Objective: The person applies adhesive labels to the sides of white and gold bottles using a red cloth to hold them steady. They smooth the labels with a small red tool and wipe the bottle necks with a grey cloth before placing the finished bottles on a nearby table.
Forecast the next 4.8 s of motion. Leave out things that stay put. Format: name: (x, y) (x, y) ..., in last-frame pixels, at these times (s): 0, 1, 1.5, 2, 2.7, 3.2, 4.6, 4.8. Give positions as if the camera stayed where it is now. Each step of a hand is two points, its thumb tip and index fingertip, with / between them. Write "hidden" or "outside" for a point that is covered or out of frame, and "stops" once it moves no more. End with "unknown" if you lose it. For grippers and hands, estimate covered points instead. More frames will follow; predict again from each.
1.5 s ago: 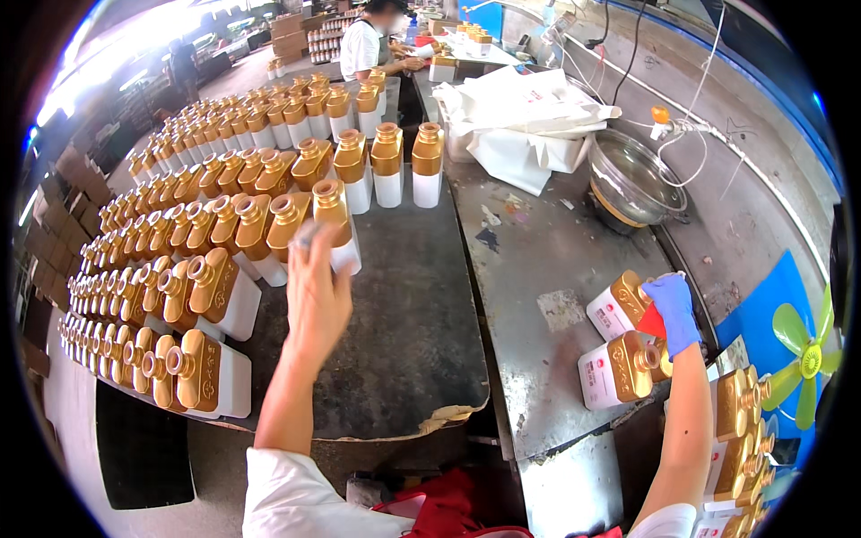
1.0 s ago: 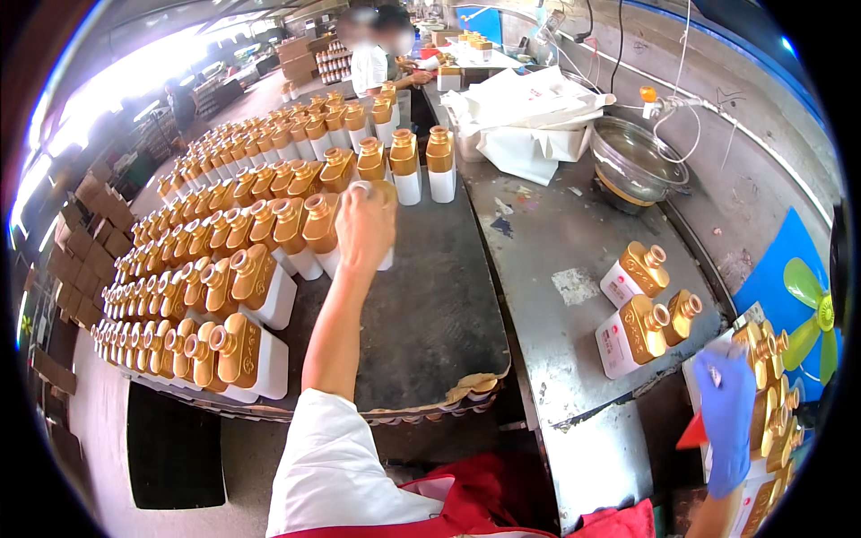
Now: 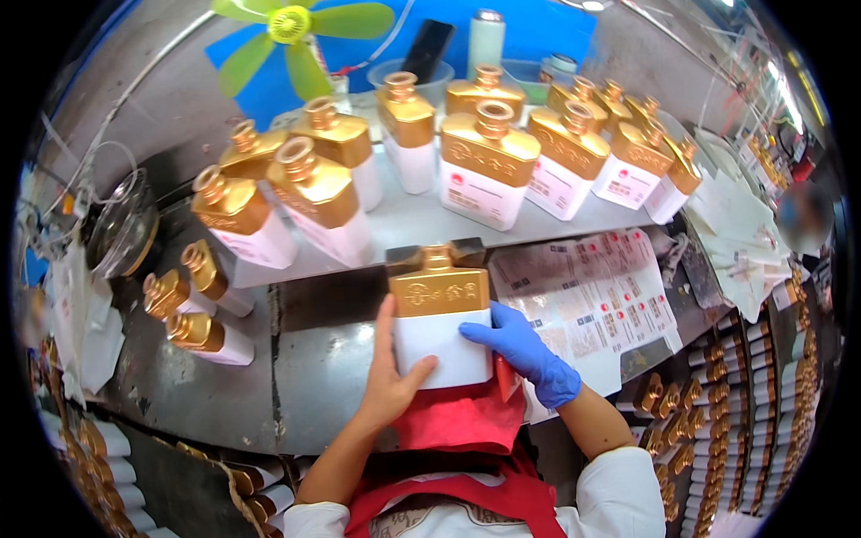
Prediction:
small red scraper: (504, 377) (531, 460) (574, 409) (595, 437) hidden hidden hidden hidden
clear label with text and barcode: (543, 354) (543, 354) (543, 354) (583, 391) (439, 379) (439, 350) stops
left hand: (434, 360)/(390, 295) (427, 349)/(381, 291) (430, 347)/(386, 289) (432, 352)/(387, 292) (429, 372)/(421, 361) (421, 342)/(408, 344) (436, 362)/(388, 306) (431, 363)/(389, 306)
right hand: (462, 330)/(460, 314) (542, 415)/(549, 425) (570, 370)/(597, 371) (605, 395)/(604, 397) (480, 359)/(481, 355) (472, 337)/(478, 332) (458, 358)/(476, 317) (458, 360)/(478, 315)

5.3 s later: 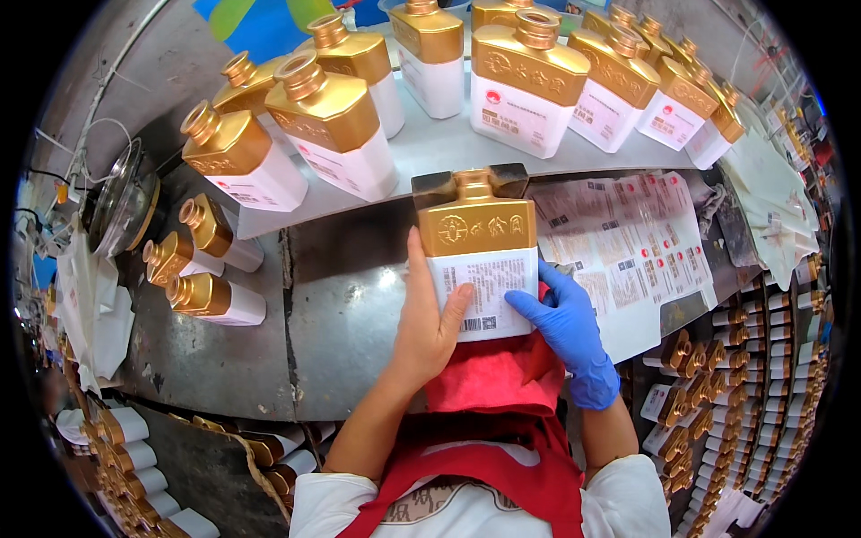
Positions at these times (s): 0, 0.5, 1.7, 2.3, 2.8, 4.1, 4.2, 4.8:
left hand: (465, 285)/(416, 231) (456, 278)/(414, 228) (470, 261)/(428, 222) (486, 290)/(416, 220) (471, 281)/(416, 222) (479, 273)/(435, 226) (477, 273)/(435, 227) (472, 276)/(431, 227)
right hand: (509, 298)/(521, 261) (500, 312)/(517, 257) (488, 304)/(508, 258) (502, 281)/(510, 252) (504, 278)/(511, 244) (522, 258)/(515, 238) (529, 254)/(521, 237) (518, 278)/(525, 246)

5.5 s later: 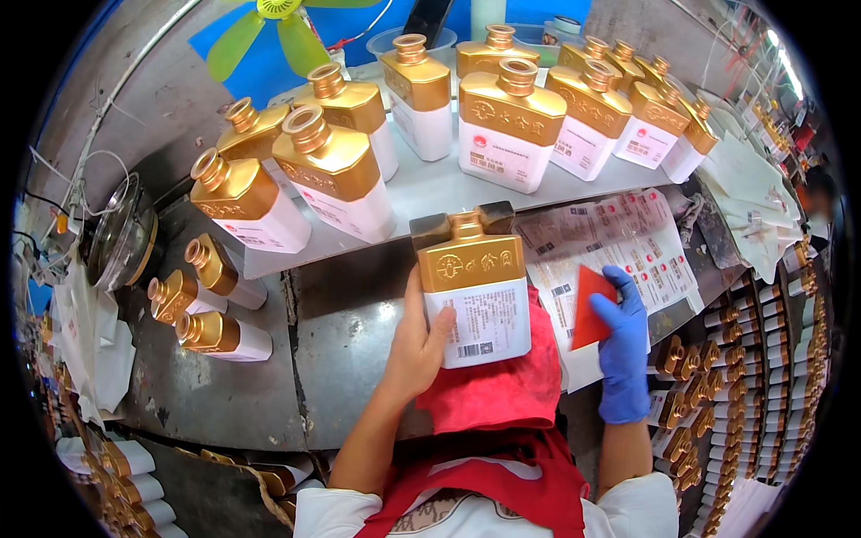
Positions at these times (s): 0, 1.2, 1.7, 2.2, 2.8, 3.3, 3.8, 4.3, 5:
white and gold bottle: (475, 293) (481, 293) (488, 284) (480, 294) (470, 305) (470, 306) (461, 307) (478, 301) (480, 303)
small red scraper: (589, 307) (473, 307) (451, 339) (586, 290) (594, 350) (688, 317) (685, 309) (650, 368) (565, 390)
clear label with red logo: hidden hidden hidden hidden hidden (669, 278) (672, 275) (615, 300) (484, 330)
left hand: (448, 305)/(424, 263) (437, 310)/(423, 268) (431, 349)/(427, 304) (474, 369)/(434, 315) (460, 366)/(451, 313) (461, 353)/(452, 307) (457, 366)/(443, 314) (468, 383)/(410, 296) (475, 354)/(422, 285)
right hand: (581, 306)/(587, 278) (500, 337)/(485, 331) (469, 365)/(451, 357) (594, 276)/(585, 264) (592, 307)/(584, 284) (682, 289)/(687, 289) (688, 282)/(690, 283) (641, 314)/(646, 311) (531, 345)/(535, 337)

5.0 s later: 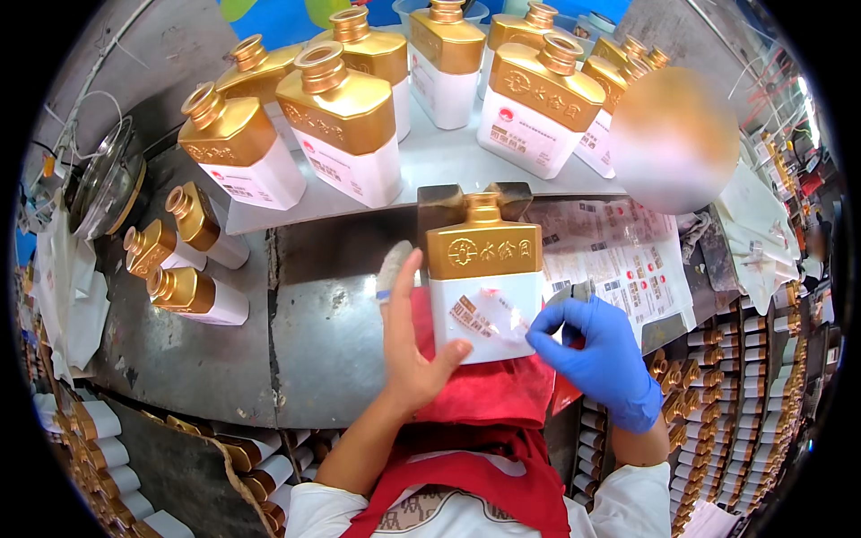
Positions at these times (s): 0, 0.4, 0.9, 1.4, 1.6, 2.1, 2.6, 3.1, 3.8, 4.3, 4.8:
small red scraper: (566, 391) (585, 403) (557, 352) hidden hidden hidden hidden hidden hidden hidden hidden
clear label with red logo: (487, 316) (493, 367) (486, 323) (486, 325) (485, 323) (496, 317) (494, 313) hidden hidden (481, 305) (485, 307)
left hand: (476, 342)/(424, 259) (489, 390)/(472, 366) (441, 310)/(403, 264) (467, 301)/(418, 244) (458, 298)/(418, 243) (487, 289)/(467, 222) (479, 273)/(465, 212) (554, 258)/(560, 195) (537, 241)/(535, 180) (447, 286)/(412, 223) (477, 307)/(417, 225)
right hand: (536, 339)/(540, 331) (545, 356)/(550, 347) (541, 302)/(547, 284) (508, 326)/(534, 272) (518, 312)/(533, 269) (504, 316)/(533, 269) (507, 290)/(526, 261) (543, 291)/(525, 283) (542, 293)/(525, 282) (514, 305)/(526, 271) (505, 319)/(520, 278)

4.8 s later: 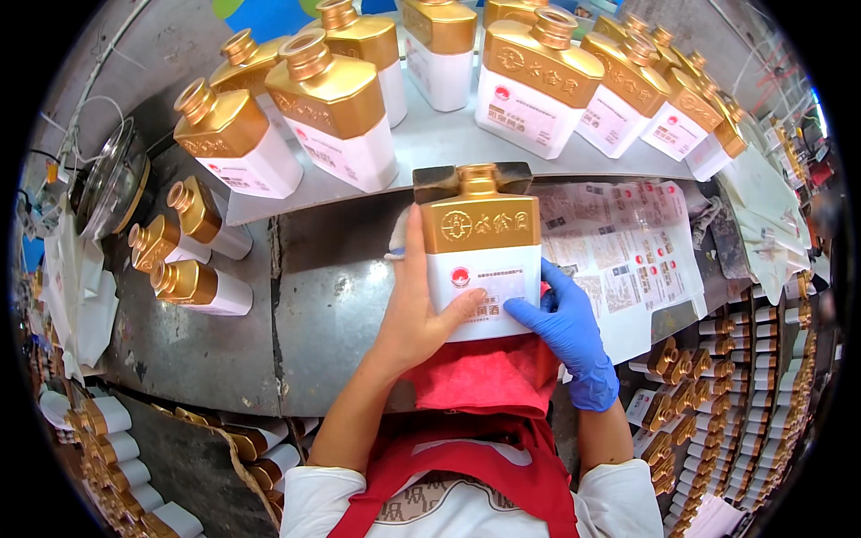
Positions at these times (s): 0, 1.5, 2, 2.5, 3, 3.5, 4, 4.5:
small red scraper: hidden hidden hidden hidden (591, 299) (514, 305) (508, 296) (507, 295)
left hand: (477, 294)/(413, 210) (452, 298)/(409, 234) (462, 277)/(418, 218) (456, 292)/(416, 222) (460, 305)/(421, 225) (465, 352)/(414, 247) (477, 345)/(419, 251) (481, 344)/(418, 250)
right hand: (507, 306)/(523, 264) (498, 302)/(524, 255) (510, 311)/(532, 261) (513, 301)/(528, 254) (601, 278)/(586, 260) (520, 325)/(534, 274) (511, 313)/(522, 268) (511, 314)/(522, 270)

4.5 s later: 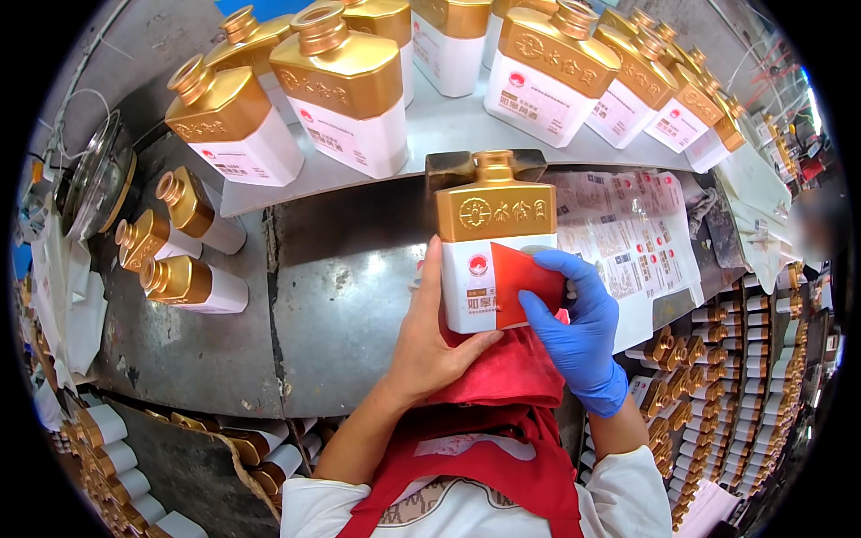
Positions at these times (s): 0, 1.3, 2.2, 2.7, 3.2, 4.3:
small red scraper: (523, 284) (520, 284) (576, 321) (521, 282) (468, 321) (473, 266)
left hand: (494, 334)/(430, 239) (494, 339)/(431, 240) (464, 308)/(428, 241) (463, 306)/(431, 240) (421, 296)/(434, 247) (472, 327)/(429, 268)
right hand: (527, 303)/(539, 259) (530, 296)/(541, 252) (581, 286)/(571, 272) (521, 299)/(543, 257) (490, 350)/(466, 341) (499, 316)/(490, 304)

